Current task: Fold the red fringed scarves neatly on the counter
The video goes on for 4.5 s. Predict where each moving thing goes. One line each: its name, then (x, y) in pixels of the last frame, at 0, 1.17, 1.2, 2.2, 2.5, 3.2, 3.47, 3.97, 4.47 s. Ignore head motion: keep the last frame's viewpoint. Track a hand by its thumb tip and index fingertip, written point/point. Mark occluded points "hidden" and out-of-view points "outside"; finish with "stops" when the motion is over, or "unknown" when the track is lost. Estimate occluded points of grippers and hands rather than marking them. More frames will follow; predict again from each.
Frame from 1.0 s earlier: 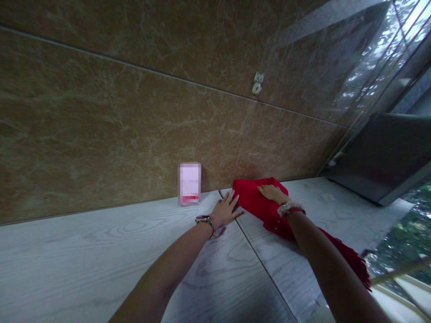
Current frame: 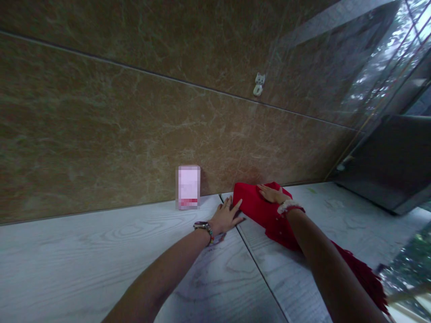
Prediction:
right hand: (259, 190)/(256, 187) (130, 247)/(123, 240) (124, 247)/(117, 241) outside outside outside outside outside outside

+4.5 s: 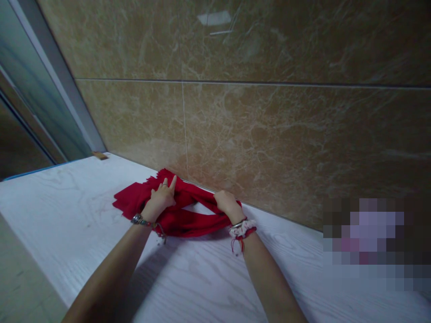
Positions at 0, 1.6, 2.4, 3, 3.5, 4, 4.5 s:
red fringed scarf: (202, 214) (280, 226) (271, 234) (319, 286) (360, 313) (351, 307) (348, 313)
red fringed scarf: (145, 197) (170, 199) (160, 196) (158, 202) (167, 199) stops
left hand: (171, 202)/(175, 177) (153, 184)/(145, 167) (186, 196)/(178, 187) (213, 208)/(217, 195) (228, 236)/(236, 221) (221, 231)/(231, 217) (220, 228)/(222, 211)
right hand: (221, 201)/(216, 201) (309, 194)/(296, 189) (242, 225)/(232, 205) (286, 260)/(271, 249) (316, 283)/(298, 275) (309, 268)/(300, 269) (300, 264)/(294, 264)

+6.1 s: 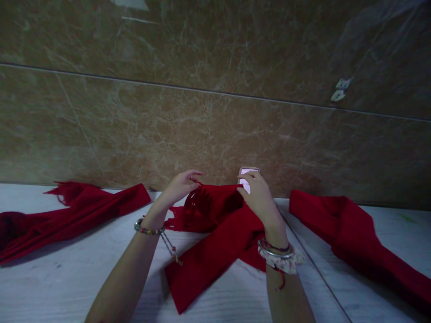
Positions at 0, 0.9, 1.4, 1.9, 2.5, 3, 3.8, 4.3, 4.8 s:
red fringed scarf: (224, 224) (222, 230) (222, 229) (221, 230) (217, 230) (221, 236) (210, 224) (213, 195) (205, 237)
left hand: (199, 185)/(204, 177) (205, 196)/(214, 182) (211, 196)/(218, 178) (201, 187)/(197, 162) (194, 183)/(189, 159) (205, 205)/(205, 188) (180, 175)/(182, 166) (153, 158)/(154, 143) (184, 202)/(188, 191)
right hand: (238, 188)/(235, 178) (236, 182)/(232, 181) (241, 180)/(238, 180) (225, 197)/(223, 182) (225, 203)/(223, 184) (249, 217)/(244, 217) (211, 210)/(214, 204) (254, 173)/(249, 171) (230, 215)/(229, 207)

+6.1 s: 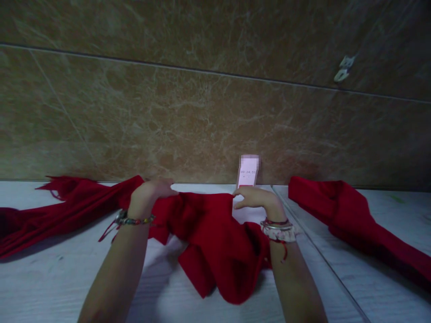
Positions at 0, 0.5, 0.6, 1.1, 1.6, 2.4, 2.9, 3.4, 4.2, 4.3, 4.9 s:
red fringed scarf: (212, 233) (212, 232) (212, 232) (207, 222) (209, 201) (211, 211) (207, 206) (204, 207) (201, 199) stops
left hand: (181, 185)/(176, 182) (208, 192)/(204, 194) (205, 189)/(206, 191) (190, 173)/(193, 176) (164, 145)/(171, 147) (187, 202)/(194, 192) (194, 175)/(197, 179) (183, 185)/(187, 174) (182, 166)/(186, 167) (174, 161)/(179, 161) (149, 156)/(150, 156)
right hand: (235, 207)/(230, 199) (225, 202)/(216, 192) (222, 204)/(209, 194) (224, 184)/(228, 183) (237, 173)/(237, 175) (225, 214)/(224, 202) (222, 199)/(224, 197) (232, 195)/(231, 189) (233, 188)/(231, 189) (238, 184)/(236, 185) (251, 179)/(246, 178)

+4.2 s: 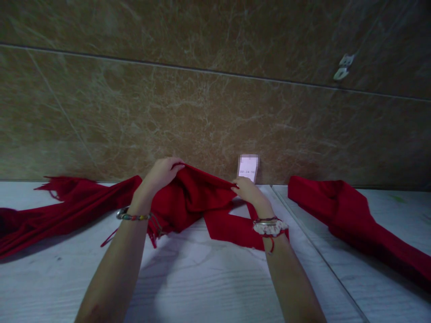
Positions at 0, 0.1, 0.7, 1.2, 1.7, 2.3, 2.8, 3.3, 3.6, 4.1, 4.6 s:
red fringed scarf: (201, 199) (201, 197) (202, 199) (210, 207) (203, 202) (187, 201) (186, 198) (189, 201) (190, 201) (190, 183) (183, 199)
left hand: (181, 166)/(185, 167) (173, 161)/(178, 161) (148, 156)/(149, 156) (217, 195)/(220, 183) (195, 160)/(196, 166) (185, 159)/(186, 162) (158, 150)/(158, 152) (193, 184)/(195, 172) (205, 177)/(206, 181) (175, 148)/(176, 155) (177, 164)/(177, 162)
right hand: (232, 188)/(230, 189) (238, 184)/(236, 185) (250, 179)/(245, 178) (234, 181)/(230, 180) (244, 189)/(238, 190) (204, 213)/(213, 205) (226, 188)/(222, 185) (227, 184)/(225, 179) (230, 186)/(228, 185) (252, 166)/(244, 161) (237, 179)/(232, 177)

